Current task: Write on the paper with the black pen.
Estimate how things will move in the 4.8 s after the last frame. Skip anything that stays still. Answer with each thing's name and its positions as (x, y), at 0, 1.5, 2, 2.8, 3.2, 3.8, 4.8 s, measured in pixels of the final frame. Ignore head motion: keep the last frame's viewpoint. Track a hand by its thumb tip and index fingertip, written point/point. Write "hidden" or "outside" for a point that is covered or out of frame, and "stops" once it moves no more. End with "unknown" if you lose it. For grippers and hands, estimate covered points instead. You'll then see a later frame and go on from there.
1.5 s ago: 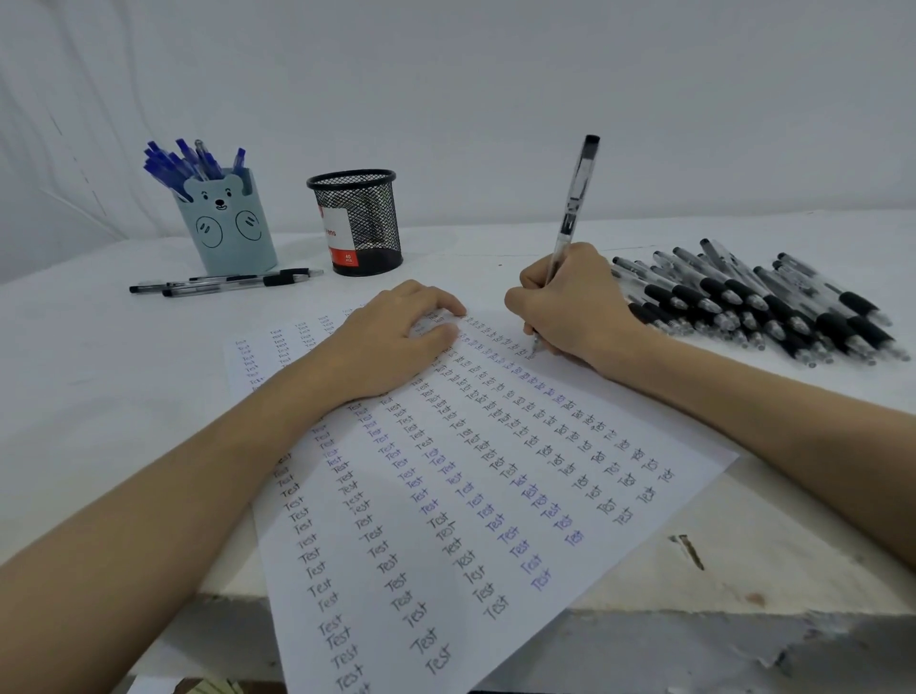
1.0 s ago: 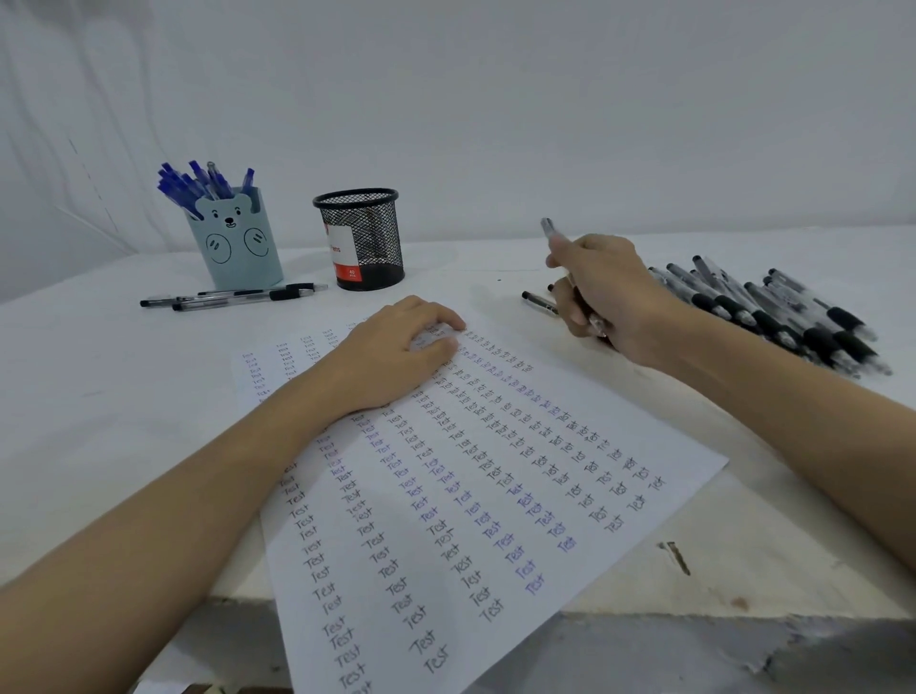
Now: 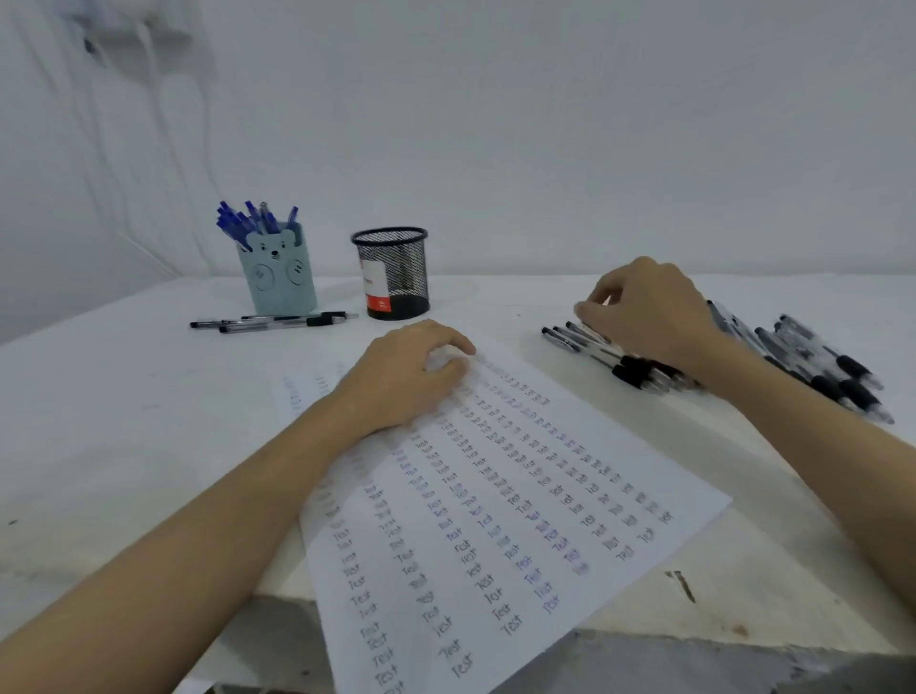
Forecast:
black click pen: (282, 325) (273, 304) (438, 276) (612, 292) (593, 307) (582, 311) (591, 309)
left hand: (467, 353)/(479, 348) (197, 363)/(215, 355) (341, 375)/(354, 374) (477, 361)/(496, 343) (489, 365)/(502, 348) stops
right hand: (585, 304)/(590, 317) (285, 299)/(284, 299) (428, 186)/(459, 262) (532, 310)/(549, 344) (543, 353)/(562, 371) (540, 356)/(564, 383) (546, 353)/(550, 372)

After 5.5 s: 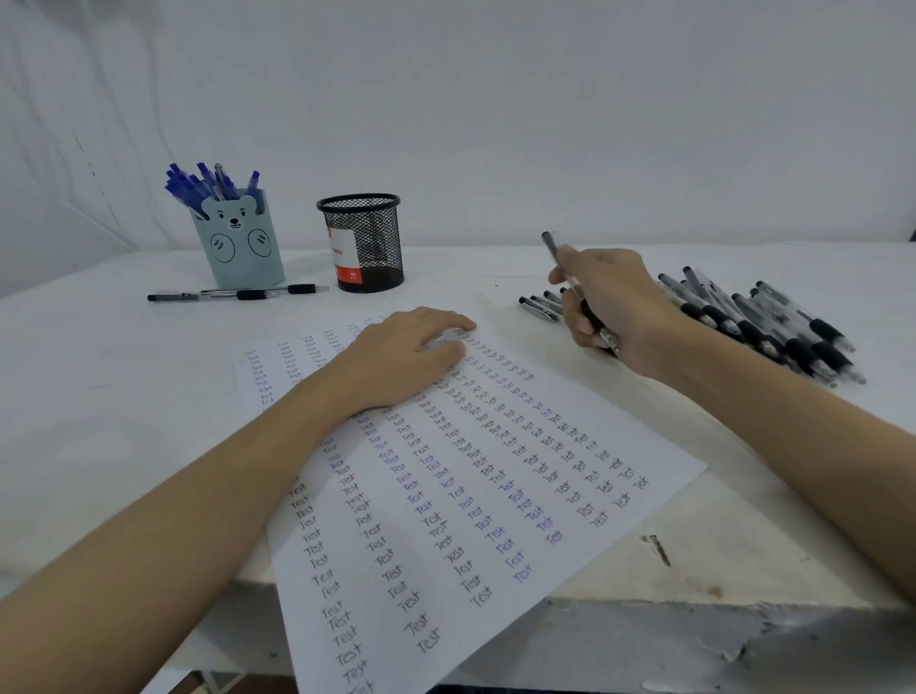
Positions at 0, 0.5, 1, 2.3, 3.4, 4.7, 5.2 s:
black click pen: (580, 293) (624, 261) hidden hidden hidden hidden hidden
black click pen: (215, 296) (215, 296) (215, 296) (217, 300) (506, 250) (572, 277) (574, 276)
sheet of paper with handwriting: (437, 468) (437, 468) (437, 468) (437, 468) (454, 432) (436, 429) (436, 429)
left hand: (462, 338)/(480, 321) (462, 337)/(480, 320) (461, 337)/(480, 322) (173, 339)/(187, 330) (429, 384)/(429, 352) (429, 373)/(437, 342) (430, 374)/(436, 342)
right hand: (559, 239)/(557, 280) (591, 232)/(591, 252) (601, 282)/(602, 291) (232, 297)/(223, 280) (528, 127)/(537, 243) (538, 331)/(556, 332) (541, 329)/(551, 335)

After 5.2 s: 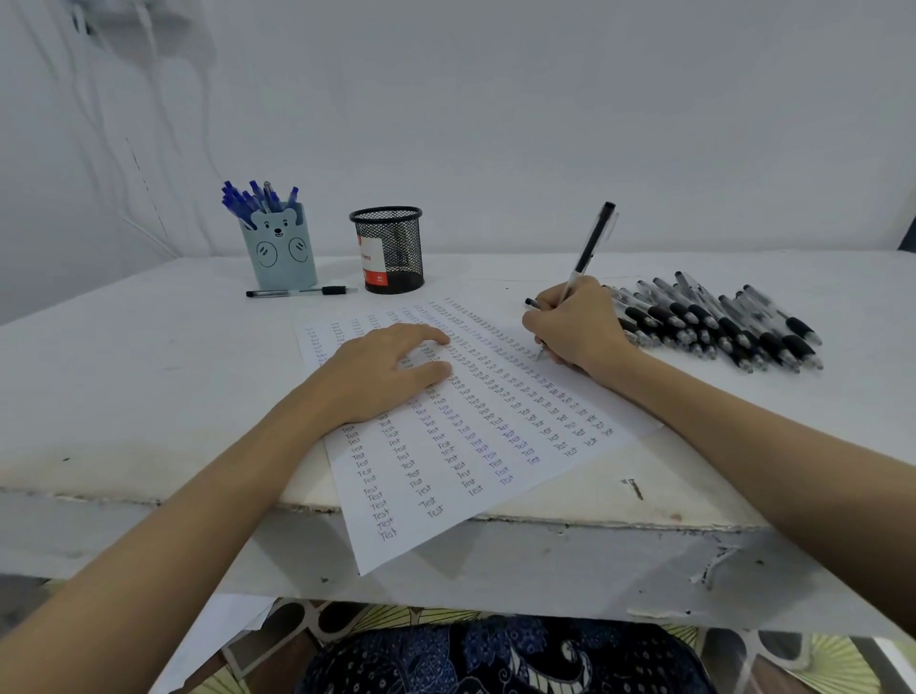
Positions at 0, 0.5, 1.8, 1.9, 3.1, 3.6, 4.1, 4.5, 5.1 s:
black click pen: (574, 279) (575, 279) (569, 305) (575, 298) (622, 263) (595, 280) (593, 282) (599, 286) (596, 273)
right hand: (546, 325)/(553, 328) (545, 324)/(546, 328) (561, 271)/(545, 294) (561, 264)/(538, 283) (614, 219)/(613, 273) (567, 226)/(572, 275) (575, 257)/(558, 276) (581, 266)/(568, 281) (591, 265)/(575, 272)

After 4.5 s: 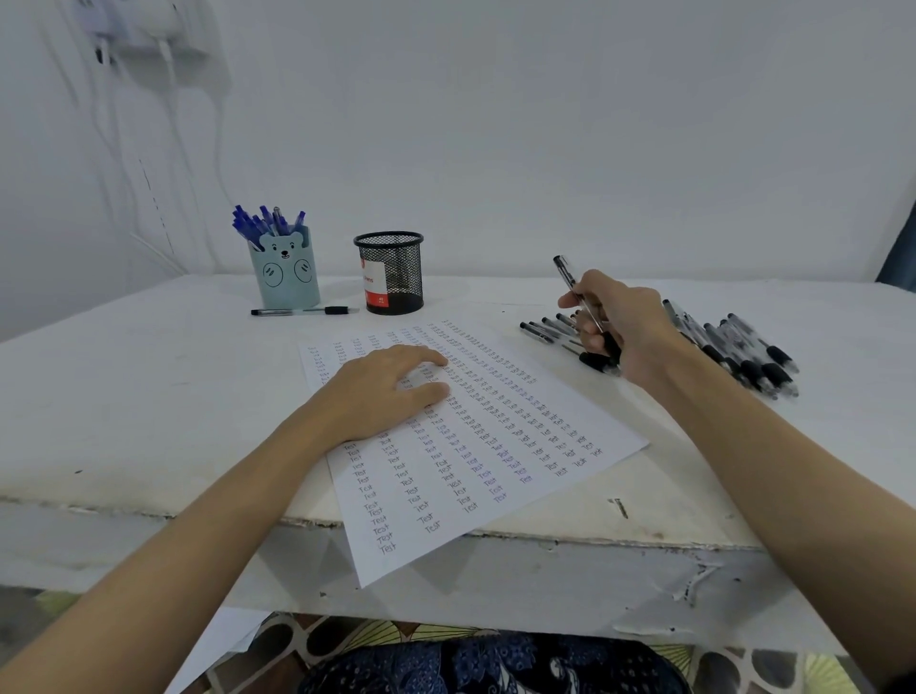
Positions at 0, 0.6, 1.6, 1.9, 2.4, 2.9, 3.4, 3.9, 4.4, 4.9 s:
black click pen: (305, 310) (305, 310) (305, 310) (304, 309) (323, 293) (472, 281) (578, 290) (584, 304) stops
sheet of paper with handwriting: (448, 426) (448, 426) (448, 426) (448, 426) (448, 426) (469, 417) (450, 414) (458, 422) stops
left hand: (449, 382)/(452, 358) (450, 381)/(453, 356) (287, 344)/(294, 336) (273, 357)/(279, 348) (266, 359)/(275, 347) (379, 374)/(388, 369) (473, 410)/(476, 380) (516, 401)/(510, 367) stops
right hand: (573, 294)/(561, 308) (583, 292)/(568, 299) (347, 281)/(340, 289) (326, 317)/(316, 305) (338, 295)/(320, 292) (465, 187)/(502, 287) (596, 216)/(523, 292) (525, 300)/(521, 352) (540, 352)/(545, 359) (539, 350)/(555, 355)

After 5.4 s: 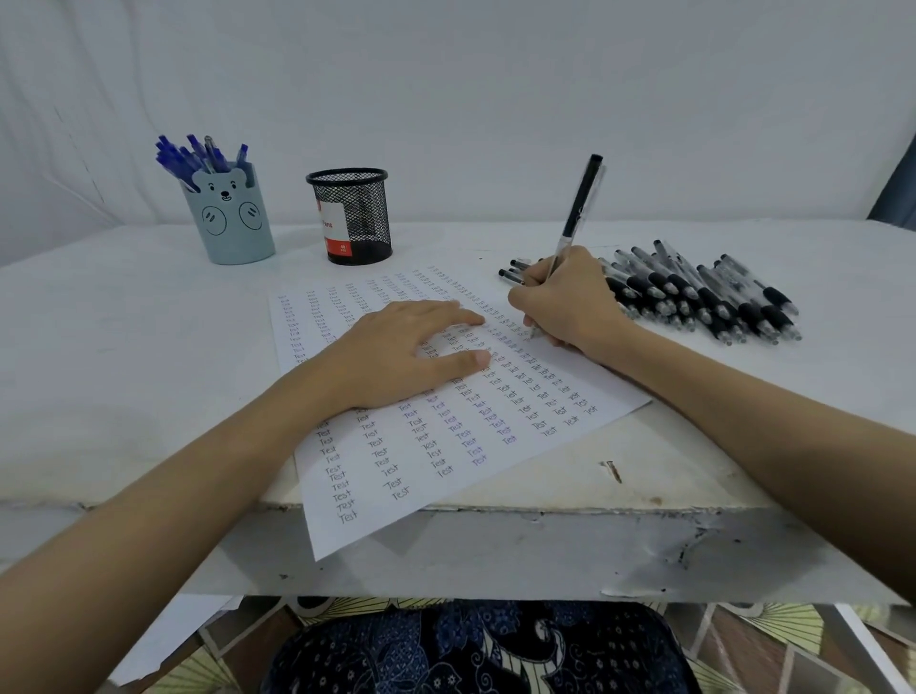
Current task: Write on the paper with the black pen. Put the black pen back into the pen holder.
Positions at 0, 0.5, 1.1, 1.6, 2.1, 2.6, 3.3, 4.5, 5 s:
black click pen: (565, 243) (561, 243) (552, 270) (546, 274) (578, 245) (647, 244) hidden hidden hidden
sheet of paper with handwriting: (432, 382) (432, 382) (432, 382) (432, 382) (434, 389) (415, 358) (418, 330) stops
left hand: (494, 356)/(491, 318) (492, 357)/(491, 318) (491, 356)/(490, 319) (490, 357)/(488, 320) (489, 367)/(502, 326) (457, 361)/(500, 334) (597, 257)/(555, 257) (591, 284)/(596, 277) (578, 264)/(590, 266)
right hand: (527, 297)/(545, 304) (529, 295)/(545, 302) (529, 240)/(524, 268) (519, 243)/(511, 274) (560, 241)/(562, 231) (636, 239)/(631, 231) (674, 261)/(676, 272) (713, 279)/(742, 272) (738, 272)/(753, 260)

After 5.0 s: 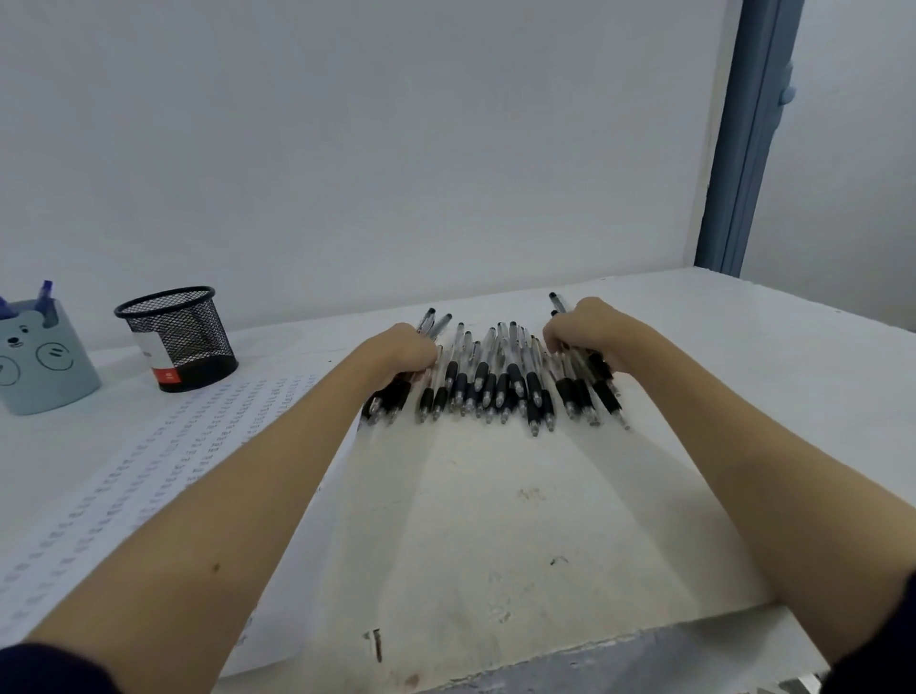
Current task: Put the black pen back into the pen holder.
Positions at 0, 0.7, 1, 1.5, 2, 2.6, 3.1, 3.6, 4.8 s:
bunch of black pens: (404, 369) (414, 366) (410, 349) (407, 325) (407, 316) (353, 288) (20, 203) (122, 281) (157, 327)
bunch of black pens: (584, 358) (619, 294) (630, 288) (624, 299) (631, 301) (565, 233) (160, 185) (176, 265) (180, 327)
left hand: (416, 358)/(422, 361) (435, 361)/(415, 355) (435, 331)/(417, 341) (430, 299)/(418, 296) (440, 284)/(421, 283) (384, 235)/(374, 260) (76, 148)/(77, 165) (155, 244)/(158, 254) (150, 228)/(145, 202)
right hand: (561, 346)/(566, 336) (587, 289)/(612, 274) (594, 252)/(617, 259) (581, 278)/(606, 290) (598, 290)/(614, 282) (531, 205)/(544, 219) (152, 139)/(166, 174) (166, 241)/(179, 254) (216, 205)/(224, 206)

